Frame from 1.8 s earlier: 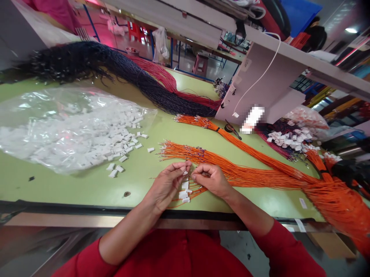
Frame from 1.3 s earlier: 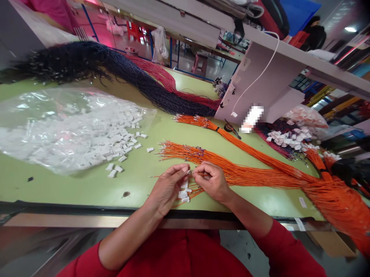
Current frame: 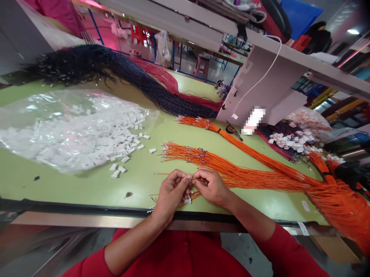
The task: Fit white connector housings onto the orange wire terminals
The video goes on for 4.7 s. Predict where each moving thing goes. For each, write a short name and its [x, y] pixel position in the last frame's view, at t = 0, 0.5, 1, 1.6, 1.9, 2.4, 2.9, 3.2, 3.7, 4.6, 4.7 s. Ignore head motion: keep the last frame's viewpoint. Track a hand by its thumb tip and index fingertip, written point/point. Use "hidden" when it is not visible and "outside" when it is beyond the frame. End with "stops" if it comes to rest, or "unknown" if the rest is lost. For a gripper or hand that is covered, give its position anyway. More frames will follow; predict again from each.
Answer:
white connector housing: [153, 151] [153, 151] [167, 160] [185, 170] [188, 173] [188, 177] stops
left hand: [195, 175]/[188, 182] [170, 165]/[172, 160] [152, 151]/[158, 152] [186, 170]/[185, 166] [188, 171]/[188, 170] [190, 178]/[189, 176] [179, 170]/[186, 170] [181, 157]/[183, 162] [179, 164]/[182, 166] [179, 173]/[180, 176] [179, 173]/[180, 176]
right hand: [193, 180]/[194, 186] [198, 169]/[194, 168] [193, 172]/[191, 174] [193, 177]/[194, 179] [194, 176]/[194, 179] [193, 179]/[192, 181] [201, 168]/[198, 169] [200, 170]/[198, 171] [203, 165]/[200, 165] [197, 167]/[197, 167] [197, 167]/[198, 167]

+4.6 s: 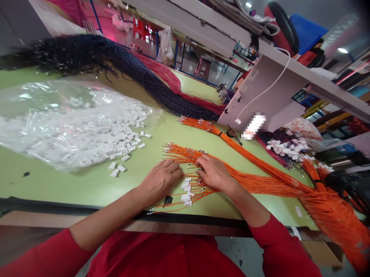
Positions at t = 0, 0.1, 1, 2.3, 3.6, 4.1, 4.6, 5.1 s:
bunch of orange wires with white housings: [201, 192] [201, 192] [201, 192] [201, 192] [203, 197] [204, 200] stops
small bunch of orange wires: hidden hidden hidden [202, 171] [211, 172] [207, 181] [208, 174] [201, 171]
left hand: [180, 175]/[180, 178] [180, 175]/[180, 178] [182, 175]/[180, 179] [181, 178]/[179, 182] [175, 200]/[175, 207] [179, 197]/[182, 200] [179, 200]/[179, 205] [181, 200]/[181, 205]
right hand: [198, 169]/[197, 169] [197, 170]/[199, 169] [200, 168]/[199, 170] [193, 175]/[196, 177] [209, 170]/[207, 171] [209, 178]/[204, 181] [206, 168]/[205, 172] [199, 172]/[196, 171]

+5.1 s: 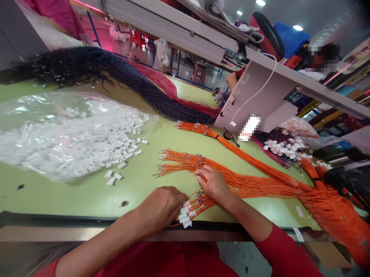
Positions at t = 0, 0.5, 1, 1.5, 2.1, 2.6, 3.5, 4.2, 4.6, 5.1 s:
white connector housing: hidden hidden hidden hidden hidden hidden hidden hidden [135, 178] [170, 177]
small bunch of orange wires: [199, 175] [200, 178] [202, 179] [204, 174] [200, 177] [199, 182] [197, 181] [201, 172] [199, 177] [200, 177]
left hand: [179, 205]/[179, 211] [179, 206]/[178, 213] [174, 179]/[180, 177] [173, 192]/[173, 198] [176, 191]/[176, 196] [181, 185]/[186, 185] [123, 175]/[111, 152] [136, 171]/[137, 157] [135, 179]/[137, 179] [174, 176]/[174, 173]
right hand: [198, 175]/[195, 175] [197, 176]/[197, 178] [198, 179]/[196, 176] [206, 170]/[200, 174] [198, 176]/[198, 178] [194, 184]/[195, 186] [195, 183]/[198, 189] [199, 169]/[200, 174] [197, 179]/[198, 184] [197, 178]/[197, 182]

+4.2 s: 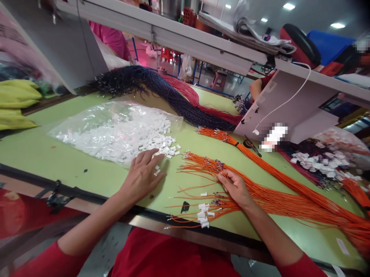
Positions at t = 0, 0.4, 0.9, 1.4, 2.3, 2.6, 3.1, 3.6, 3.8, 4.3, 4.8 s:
white connector housing: hidden [161, 175] [196, 178] [213, 182] [219, 183] [218, 185] [217, 188] [212, 193] [211, 196] [210, 195] [209, 194]
small bunch of orange wires: [220, 178] [219, 183] [220, 183] [222, 182] [221, 183] [220, 184] [219, 188] [220, 185] [217, 186] stops
left hand: [163, 169]/[164, 157] [162, 176]/[163, 176] [196, 178]/[196, 176] [211, 181]/[206, 179] [216, 186]/[211, 185] [217, 187]/[211, 186] [217, 190]/[211, 189] [209, 196]/[208, 197] [207, 196]/[212, 198] [211, 191]/[211, 195] [161, 166]/[156, 159]
right hand: [219, 174]/[219, 180] [216, 185]/[216, 189] [217, 183]/[216, 188] [218, 184]/[220, 188] [219, 185]/[220, 189] [218, 187]/[219, 191] [215, 190]/[216, 193] [215, 186]/[218, 189] [215, 187]/[216, 195] [214, 194]/[217, 192] [214, 189]/[217, 194]

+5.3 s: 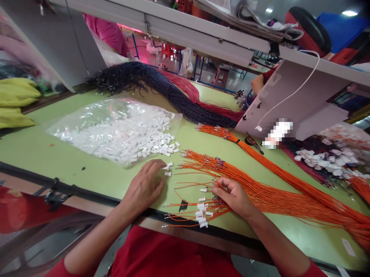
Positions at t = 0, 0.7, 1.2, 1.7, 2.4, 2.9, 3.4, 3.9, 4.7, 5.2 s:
white connector housing: [168, 174] [200, 186] [209, 187] [209, 189] [211, 190] [205, 192] [205, 190] [204, 190] hidden hidden
white connector housing: [166, 168] [167, 167] [167, 167] [167, 167] [167, 167] [167, 167] [167, 167] [182, 174] [210, 187] [211, 188]
left hand: [162, 177]/[170, 167] [201, 187]/[201, 188] [210, 192]/[208, 190] [211, 189]/[206, 188] [214, 192]/[209, 191] [205, 193]/[208, 189] [201, 187]/[202, 191] [169, 169]/[168, 169] [212, 186]/[209, 190] [212, 188]/[212, 191]
right hand: [212, 187]/[217, 192] [213, 189]/[217, 193] [216, 191]/[220, 194] [215, 188]/[219, 193] [213, 190]/[215, 194] [215, 186]/[220, 202] [213, 190]/[216, 194] stops

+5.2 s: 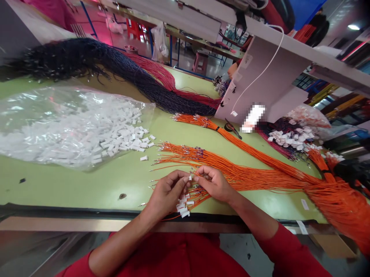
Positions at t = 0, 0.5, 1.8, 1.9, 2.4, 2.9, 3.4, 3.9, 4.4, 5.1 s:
white connector housing: [144, 158] [144, 158] [144, 159] [143, 159] [184, 176] [188, 177] [188, 182] [183, 178] stops
left hand: [191, 178]/[192, 181] [187, 186]/[191, 190] [145, 159]/[147, 160] [146, 160]/[146, 160] [189, 180]/[184, 179] [187, 180]/[189, 180] [190, 183]/[188, 185] [151, 148]/[158, 138] [130, 171]/[148, 159] [131, 169]/[136, 169]
right hand: [193, 179]/[196, 182] [193, 176]/[192, 177] [193, 178]/[196, 180] [193, 177]/[196, 180] [192, 178]/[196, 183] [193, 178]/[198, 184] [190, 182]/[192, 188] [196, 168]/[193, 174] [192, 176]/[194, 181] [192, 177]/[192, 181]

